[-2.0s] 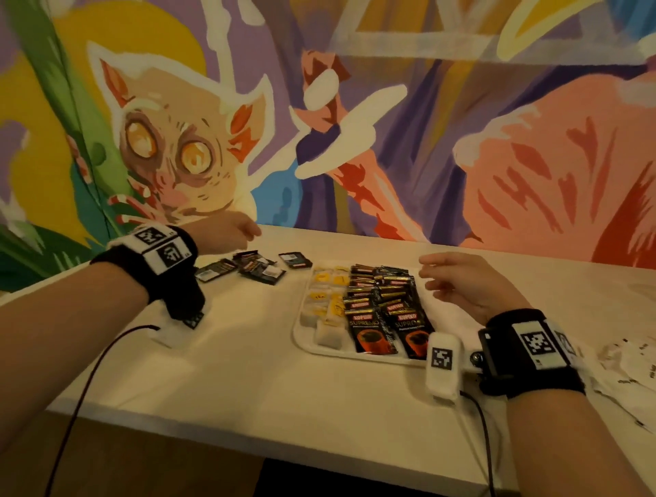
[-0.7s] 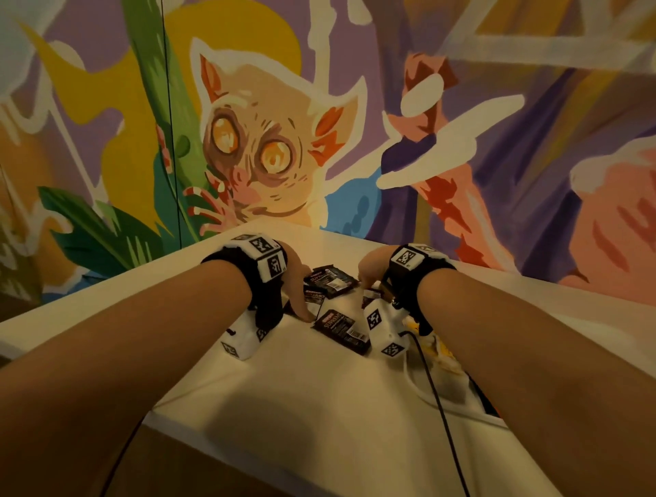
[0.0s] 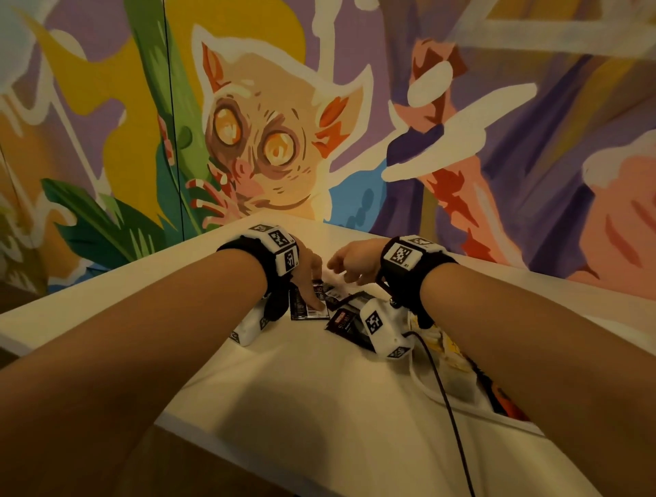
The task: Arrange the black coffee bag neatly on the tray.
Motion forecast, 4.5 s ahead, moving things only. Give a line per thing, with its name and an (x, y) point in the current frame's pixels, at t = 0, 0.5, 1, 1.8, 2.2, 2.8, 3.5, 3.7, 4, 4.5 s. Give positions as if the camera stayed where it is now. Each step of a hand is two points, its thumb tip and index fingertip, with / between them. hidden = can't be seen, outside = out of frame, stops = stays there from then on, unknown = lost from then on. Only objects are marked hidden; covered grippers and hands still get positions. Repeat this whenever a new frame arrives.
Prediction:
bunch of black coffee sachets: (330, 305) (344, 317) (346, 319) (330, 288) (387, 241) (523, 270) (467, 251) (460, 254) (466, 256) (473, 293)
left hand: (322, 310)/(315, 276) (327, 306)/(321, 282) (337, 304)/(326, 283) (328, 282)/(330, 269) (382, 236)/(372, 210) (519, 216)/(533, 248) (466, 215)/(493, 221) (454, 211)/(485, 224) (450, 205)/(491, 223) (445, 228)/(493, 271)
right hand: (342, 280)/(329, 272) (352, 313)/(363, 290) (344, 323)/(359, 307) unknown

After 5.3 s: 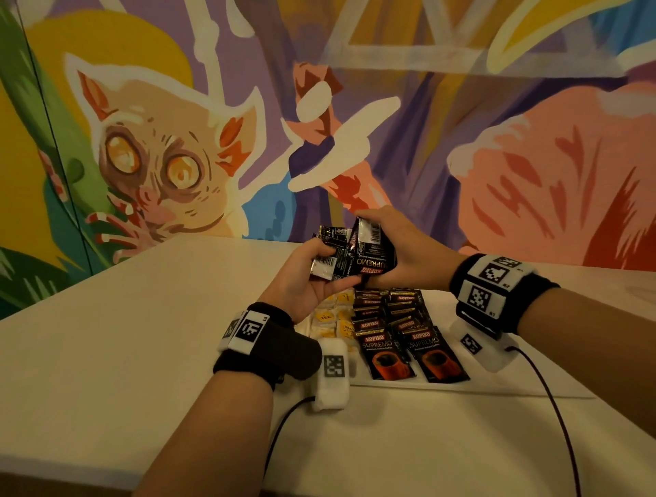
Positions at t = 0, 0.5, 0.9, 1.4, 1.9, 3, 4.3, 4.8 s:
bunch of black coffee sachets: (354, 251) (353, 238) (348, 250) (347, 231) (329, 246) (341, 259) (354, 255) (358, 235)
left hand: (335, 250)/(346, 242) (341, 243)/(339, 242) (323, 221)/(356, 229) (345, 220)/(349, 216) (322, 227)/(342, 223) (337, 214)/(362, 221) (366, 257)/(368, 242) (383, 246)/(372, 236)
right hand: (360, 279)/(354, 214) (357, 260)/(364, 207) (347, 278)/(339, 214) (333, 261)/(346, 211) (333, 279)/(337, 222) (333, 293)/(321, 204) (389, 272)/(367, 244) (431, 251)/(425, 241)

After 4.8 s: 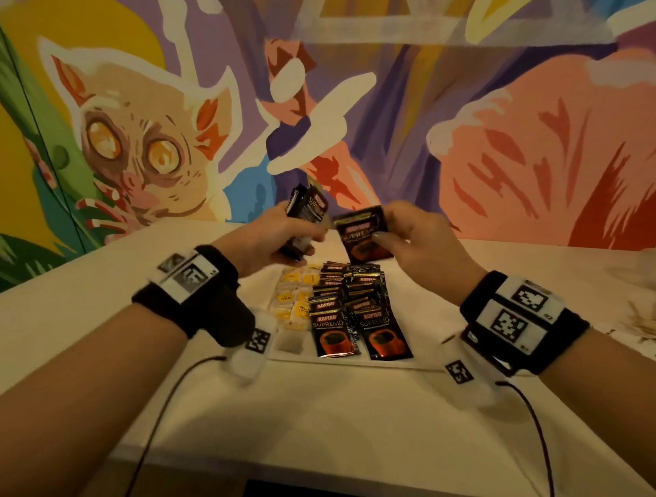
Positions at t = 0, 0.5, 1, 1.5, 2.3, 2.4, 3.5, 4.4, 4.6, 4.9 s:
bunch of black coffee sachets: (304, 217) (324, 284) (312, 245) (355, 248) (375, 235) (371, 236) (375, 251) (326, 263) (322, 292) (321, 273)
black coffee sachet: (361, 235) (352, 328) (332, 334) (338, 339) (338, 339) (338, 339) (338, 339) (338, 339) (338, 339) hidden
black coffee sachet: hidden hidden hidden hidden (410, 271) (423, 274) (395, 344) stops
black coffee sachet: hidden hidden hidden hidden hidden hidden (383, 282) (370, 283) (350, 315) (335, 322)
left hand: (328, 228)/(320, 218) (328, 325)/(333, 263) (325, 271)/(313, 238) (366, 256)/(369, 247) (403, 247)/(395, 243) (398, 251)/(378, 249) (385, 261)/(386, 254) (343, 291)/(328, 280) (327, 324)/(323, 277) (320, 313)/(316, 270)
right hand: (373, 232)/(367, 223) (370, 317)/(372, 311) (350, 311)/(351, 297) (383, 262)/(375, 262) (414, 264)/(411, 263) (425, 274)/(425, 269) (400, 268)/(402, 266) (382, 278)/(383, 270) (362, 303)/(362, 295) (347, 310)/(346, 304)

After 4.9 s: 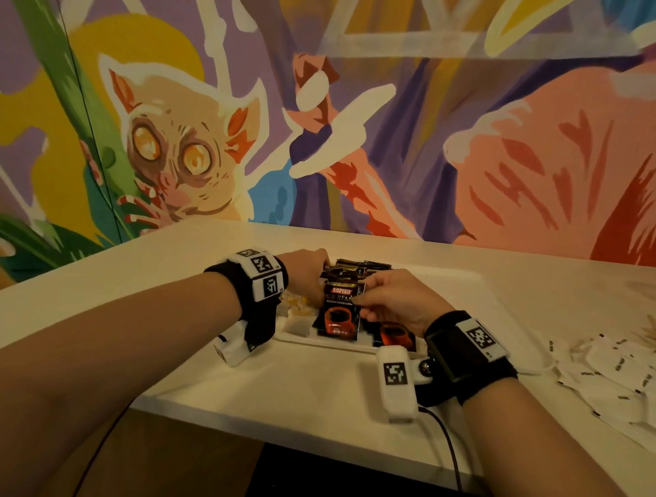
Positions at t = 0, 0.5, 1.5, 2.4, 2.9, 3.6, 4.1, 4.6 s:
bunch of black coffee sachets: (331, 266) (329, 237) (358, 223) (378, 257) hidden hidden hidden hidden
black coffee sachet: hidden hidden (394, 262) (393, 323) (390, 331) stops
black coffee sachet: hidden hidden hidden hidden (378, 254) (365, 286) (338, 317) (339, 320)
left hand: (329, 303)/(328, 265) (334, 261)/(332, 248) (385, 253)/(385, 241) (376, 289)/(367, 253) (376, 208)/(404, 258) (335, 279)/(335, 278) (325, 297)/(311, 296) (327, 271)/(320, 283)
right hand: (353, 300)/(352, 294) (370, 281)/(370, 264) (411, 249)/(408, 236) (412, 306)/(406, 294) (402, 256)/(398, 247) (382, 287)/(379, 283) (353, 315)/(362, 317) (408, 291)/(412, 291)

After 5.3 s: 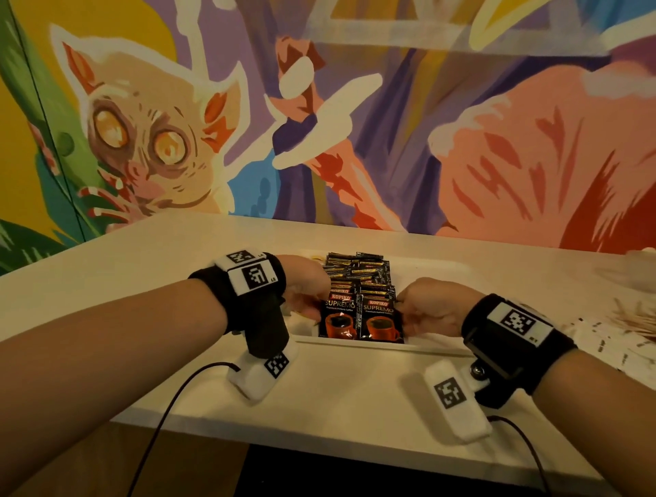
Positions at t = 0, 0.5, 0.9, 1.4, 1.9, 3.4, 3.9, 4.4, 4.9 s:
left hand: (328, 305)/(335, 306) (321, 243)/(317, 266) (324, 231)/(324, 260) (317, 219)/(317, 255) (336, 219)/(334, 254) (334, 212)/(335, 251) (341, 224)/(348, 260) (342, 220)/(336, 248) (337, 221)/(323, 253)
right hand: (400, 314)/(388, 311) (403, 275)/(401, 277) (400, 251)/(387, 274) (404, 239)/(396, 268) (391, 224)/(386, 264) (383, 262)/(385, 261) (389, 266)/(386, 263) (397, 256)/(400, 264) (383, 268)/(386, 270)

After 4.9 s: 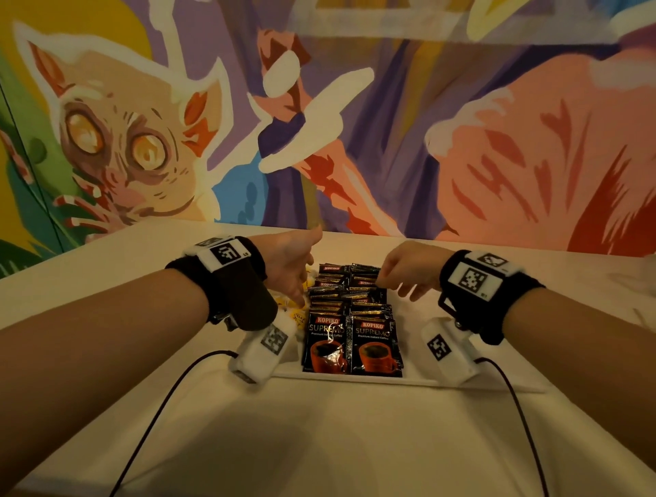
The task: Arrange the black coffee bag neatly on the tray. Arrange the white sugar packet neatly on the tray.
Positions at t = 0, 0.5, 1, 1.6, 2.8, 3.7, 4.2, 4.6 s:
bunch of white sugar packets: (643, 365) (643, 365) (643, 365) (643, 365) (643, 365) (643, 388) (636, 358) (632, 305)
left hand: (324, 232)/(310, 267) (325, 230)/(315, 261) (321, 230)/(311, 268) (322, 241)/(326, 278) (385, 233)/(381, 250) outside/(603, 353) (652, 401)/(626, 378) (632, 318)/(618, 291)
right hand: (377, 284)/(381, 285) (371, 295)/(374, 290) (400, 287)/(400, 291) (392, 313)/(382, 306) (404, 294)/(399, 292) outside/(647, 359) outside outside/(651, 315)

